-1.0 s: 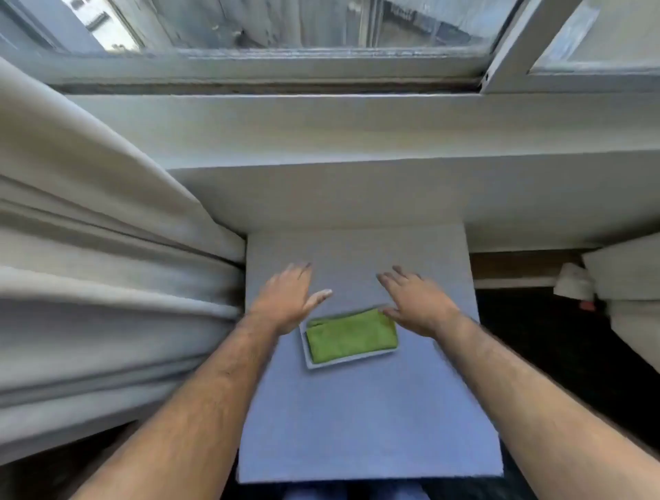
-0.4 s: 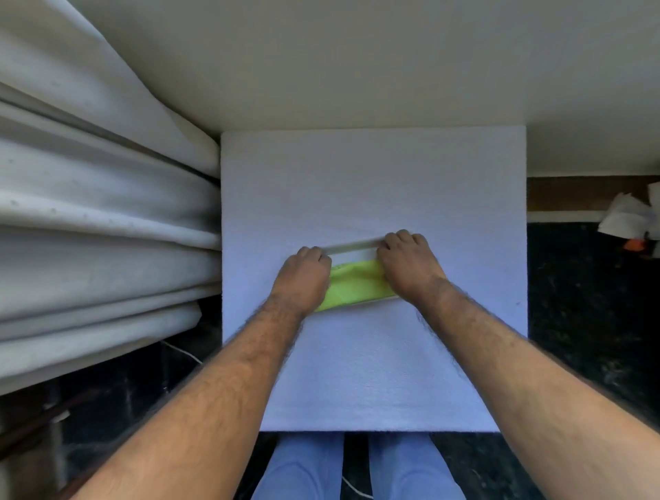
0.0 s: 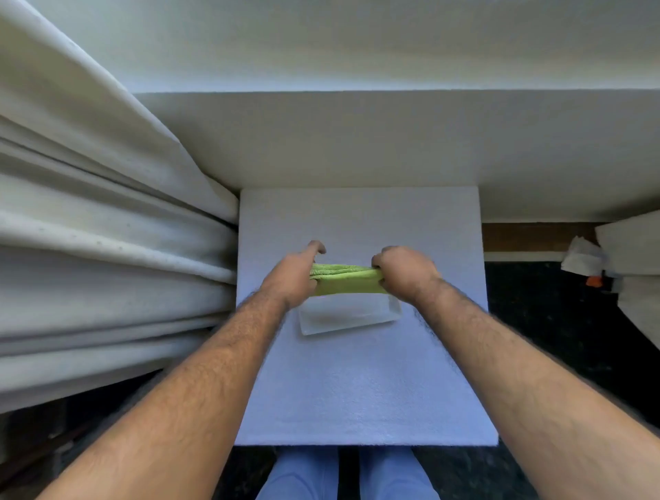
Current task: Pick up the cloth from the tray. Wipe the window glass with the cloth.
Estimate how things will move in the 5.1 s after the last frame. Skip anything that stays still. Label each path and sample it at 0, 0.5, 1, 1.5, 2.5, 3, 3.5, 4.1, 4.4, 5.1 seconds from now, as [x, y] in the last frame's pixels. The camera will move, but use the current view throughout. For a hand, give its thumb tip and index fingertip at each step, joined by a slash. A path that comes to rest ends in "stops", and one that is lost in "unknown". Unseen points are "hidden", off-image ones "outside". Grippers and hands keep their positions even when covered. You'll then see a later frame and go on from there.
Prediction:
folded yellow-green cloth: [346, 279] outside hidden hidden hidden hidden hidden hidden hidden hidden
left hand: [308, 281]/[321, 258] outside unknown
right hand: [390, 275]/[378, 268] outside unknown

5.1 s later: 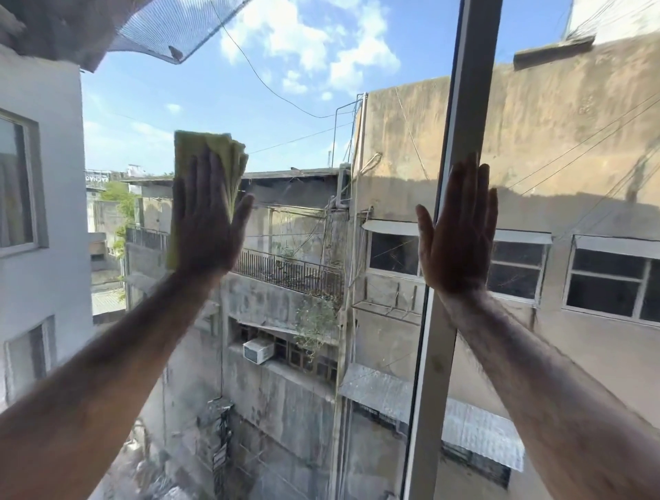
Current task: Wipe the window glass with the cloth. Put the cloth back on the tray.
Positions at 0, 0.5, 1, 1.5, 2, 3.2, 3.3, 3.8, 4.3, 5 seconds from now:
folded yellow-green cloth: [204, 198] [239, 258] [315, 262] [312, 232] [233, 160] [335, 237] [340, 232] [317, 221] [302, 420] outside
left hand: [251, 195]/[212, 152] [282, 289]/[275, 235] [353, 305]/[353, 247] [357, 267]/[347, 206] [288, 149]/[235, 115] [316, 195]/[337, 160] [310, 196]/[325, 162] [267, 215]/[258, 214] [245, 423]/[250, 423] outside
right hand: [427, 201]/[472, 164] [428, 199]/[472, 163] [429, 201]/[470, 164] [429, 201]/[471, 165] [429, 201]/[472, 164] [427, 203]/[469, 164] [422, 200]/[468, 160] [362, 226]/[370, 221] [351, 410]/[352, 408] outside

